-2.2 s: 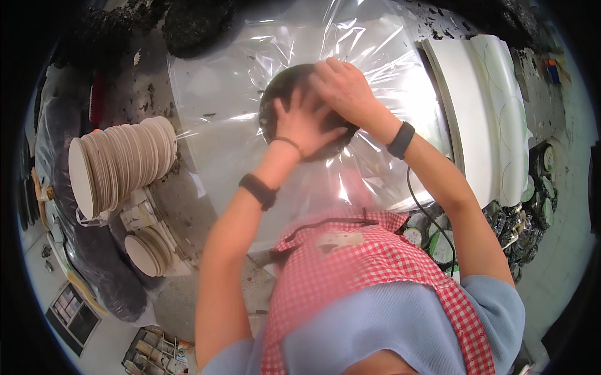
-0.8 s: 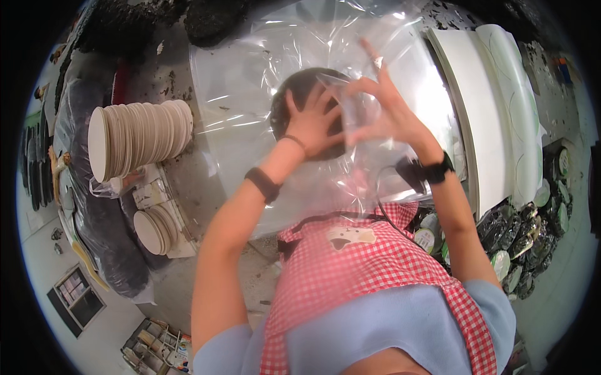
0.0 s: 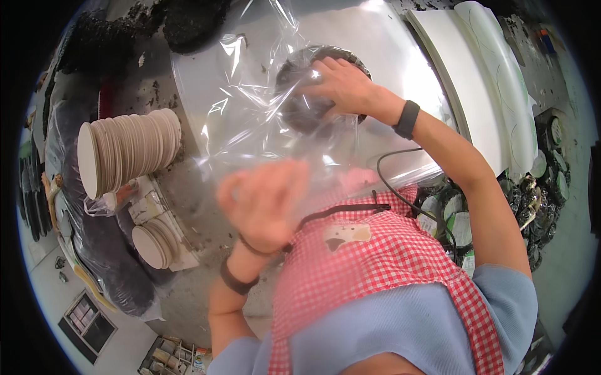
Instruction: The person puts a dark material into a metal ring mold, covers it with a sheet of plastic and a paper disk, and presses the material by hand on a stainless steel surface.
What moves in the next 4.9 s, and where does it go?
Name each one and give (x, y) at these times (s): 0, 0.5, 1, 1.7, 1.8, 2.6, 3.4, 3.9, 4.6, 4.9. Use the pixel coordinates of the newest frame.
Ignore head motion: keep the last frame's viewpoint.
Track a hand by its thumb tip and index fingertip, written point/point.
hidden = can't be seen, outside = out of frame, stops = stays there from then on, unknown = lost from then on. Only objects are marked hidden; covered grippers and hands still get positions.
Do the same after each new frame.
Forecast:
clear plastic sheet: (286, 108) (281, 104) (328, 100) (328, 93) stops
round green and white label: hidden hidden hidden hidden hidden (517, 100) (515, 134) (518, 136) (375, 76) (320, 97)
left hand: (309, 198)/(313, 184) (291, 138)/(280, 71) (318, 101)/(316, 98) (350, 109)/(343, 79) (353, 110)/(346, 81) (327, 101)/(324, 88) (314, 95)/(311, 82) (315, 95)/(312, 80) (338, 100)/(323, 69) (329, 109)/(331, 89)
right hand: (327, 109)/(297, 93) (337, 116)/(309, 102) (328, 114)/(315, 95) (331, 106)/(334, 103) (346, 93)/(349, 90) (505, 107)/(521, 101) (504, 143)/(507, 142) (509, 145)/(510, 145) (406, 105)/(392, 87) (364, 121)/(335, 111)

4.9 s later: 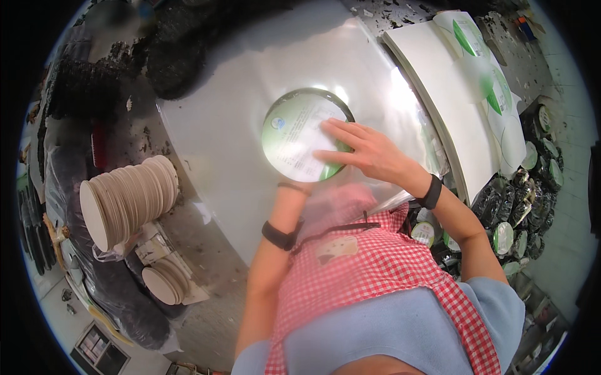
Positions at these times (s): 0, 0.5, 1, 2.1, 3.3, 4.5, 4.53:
metal ring mold: (309, 132) (309, 132) (309, 132) (382, 120) (345, 128) (287, 142) (287, 142)
clear plastic sheet: hidden hidden hidden (317, 217) (297, 174) (287, 139) (287, 139)
left hand: (315, 143)/(316, 122) (291, 136)/(279, 110) (285, 140)/(271, 115) (383, 259)/(385, 253) (284, 226)/(283, 224) (110, 240)/(94, 229) (112, 234)/(98, 222)
right hand: (350, 156)/(320, 151) (301, 138)/(294, 104) (319, 179)/(309, 170) (380, 155)/(371, 150) (371, 163)/(366, 159) outside outside

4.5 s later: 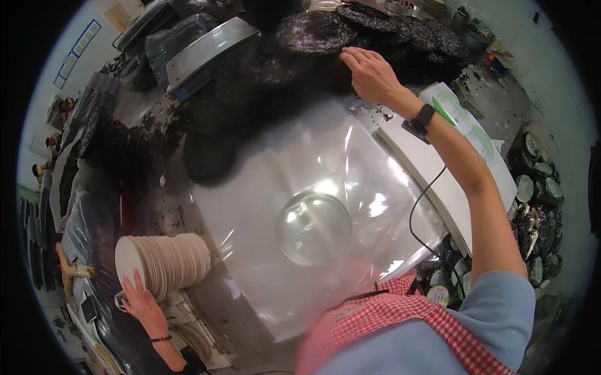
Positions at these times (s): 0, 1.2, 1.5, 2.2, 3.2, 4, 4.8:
dark round seaweed cake: (316, 33) (357, 61) (375, 99) (308, 225) (313, 226) (311, 234) (312, 235)
beige paper disk: (129, 265) (308, 225) (313, 228) hidden hidden hidden hidden
left hand: (143, 291)/(130, 276) (329, 235)/(323, 211) (336, 239)/(334, 214) (299, 240)/(287, 226) (344, 237)/(335, 206) (336, 240)/(329, 217) (336, 245)/(332, 221)
right hand: (355, 73)/(342, 57) (384, 80)/(372, 59) (407, 112)/(391, 92) (321, 215)/(321, 201) (307, 187)/(301, 180) (345, 222)/(337, 207) (332, 185)/(319, 186)

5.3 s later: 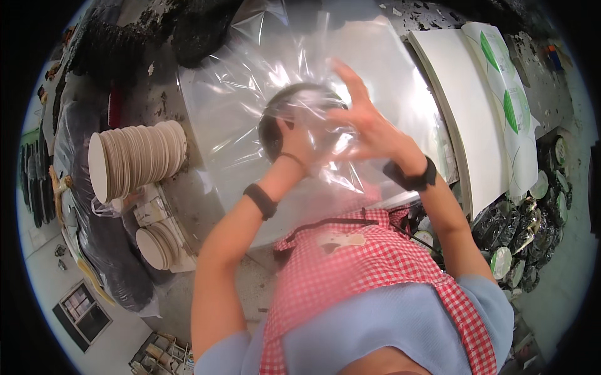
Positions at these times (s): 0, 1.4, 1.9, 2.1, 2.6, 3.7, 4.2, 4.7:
dark round seaweed cake: (303, 128) (314, 116) (318, 116) (315, 117) (312, 116) stops
clear plastic sheet: (286, 127) (264, 139) (320, 118) (320, 115) (309, 115) stops
round green and white label: (515, 109) (515, 109) (515, 109) (515, 109) (515, 109) (512, 109) (531, 108) (341, 97)
left hand: (335, 145)/(330, 121) (309, 200)/(298, 164) (313, 133)/(305, 128) (314, 122)/(314, 116) (313, 132)/(309, 107) (316, 123)/(316, 94) (318, 119)/(314, 88) (325, 121)/(310, 93)
right hand: (327, 147)/(321, 114) (310, 130)/(295, 109) (318, 132)/(308, 113) (326, 135)/(314, 116) (308, 135)/(311, 118) (494, 118)/(501, 115) (543, 123)/(545, 130) (383, 119)/(360, 102)

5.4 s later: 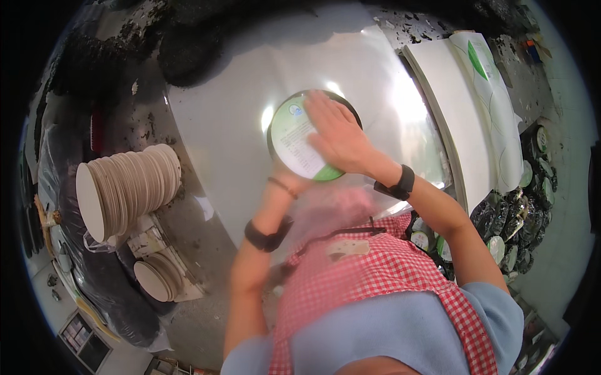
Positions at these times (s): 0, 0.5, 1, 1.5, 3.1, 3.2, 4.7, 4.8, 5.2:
metal ring mold: (315, 135) (315, 135) (315, 135) (399, 117) (370, 120) (370, 121) (312, 127) stops
dark round seaweed cake: (315, 135) (315, 135) (305, 137) (308, 95) hidden hidden hidden hidden hidden
clear plastic sheet: (315, 135) (315, 135) (305, 137) (308, 95) hidden hidden hidden hidden hidden
clear plastic sheet: hidden hidden hidden (321, 153) (307, 169) (307, 170) (305, 129) stops
round green and white label: (312, 137) (315, 140) (319, 147) (328, 124) hidden hidden hidden hidden hidden
left hand: (316, 142)/(310, 117) (257, 142)/(262, 123) (341, 160)/(331, 133) (305, 125)/(273, 97) (298, 238)/(293, 236) (297, 238)/(293, 237) (110, 226)/(96, 211) (110, 228)/(96, 212) (92, 235)/(85, 224)
right hand: (308, 139)/(310, 103) (299, 177)/(285, 156) (341, 133)/(342, 125) (425, 136)/(433, 133) (374, 156)/(371, 156) (373, 156)/(371, 157) outside outside outside

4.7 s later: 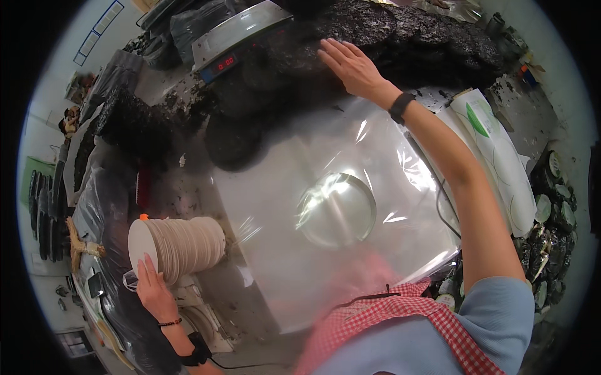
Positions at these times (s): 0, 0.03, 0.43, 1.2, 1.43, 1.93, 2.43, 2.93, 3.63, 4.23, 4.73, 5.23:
dark round seaweed cake: (305, 52) (305, 52) (310, 44) (414, 135) (420, 139) (337, 209) (336, 203) (334, 207) (337, 205) (332, 221) (333, 226) (328, 230)
clear plastic sheet: (333, 208) (333, 208) (333, 208) (333, 208) (333, 208) (333, 208) (333, 208) (333, 208) (333, 208) (333, 208) (338, 233) (324, 234)
beige paper disk: (142, 249) (141, 248) (134, 245) (328, 206) (329, 211) hidden hidden hidden hidden hidden hidden hidden
left hand: (156, 272)/(144, 256) (155, 273)/(144, 257) (138, 274)/(133, 263) (347, 222)/(346, 197) (352, 228)/(350, 202) (321, 217)/(307, 199) (320, 218)/(309, 201) (336, 214)/(340, 206) (359, 215)/(353, 184) (357, 229)/(346, 202) (358, 234)/(348, 208) (355, 238)/(350, 213)
right hand: (344, 67)/(324, 51) (341, 64)/(321, 49) (345, 47)/(324, 34) (443, 151)/(434, 135) (451, 151)/(442, 135) (362, 246)/(352, 229) (357, 178)/(354, 170) (348, 194)/(346, 189) (355, 176)/(349, 163) (378, 217)/(375, 197) (456, 194)/(449, 197) (369, 187)/(356, 164)

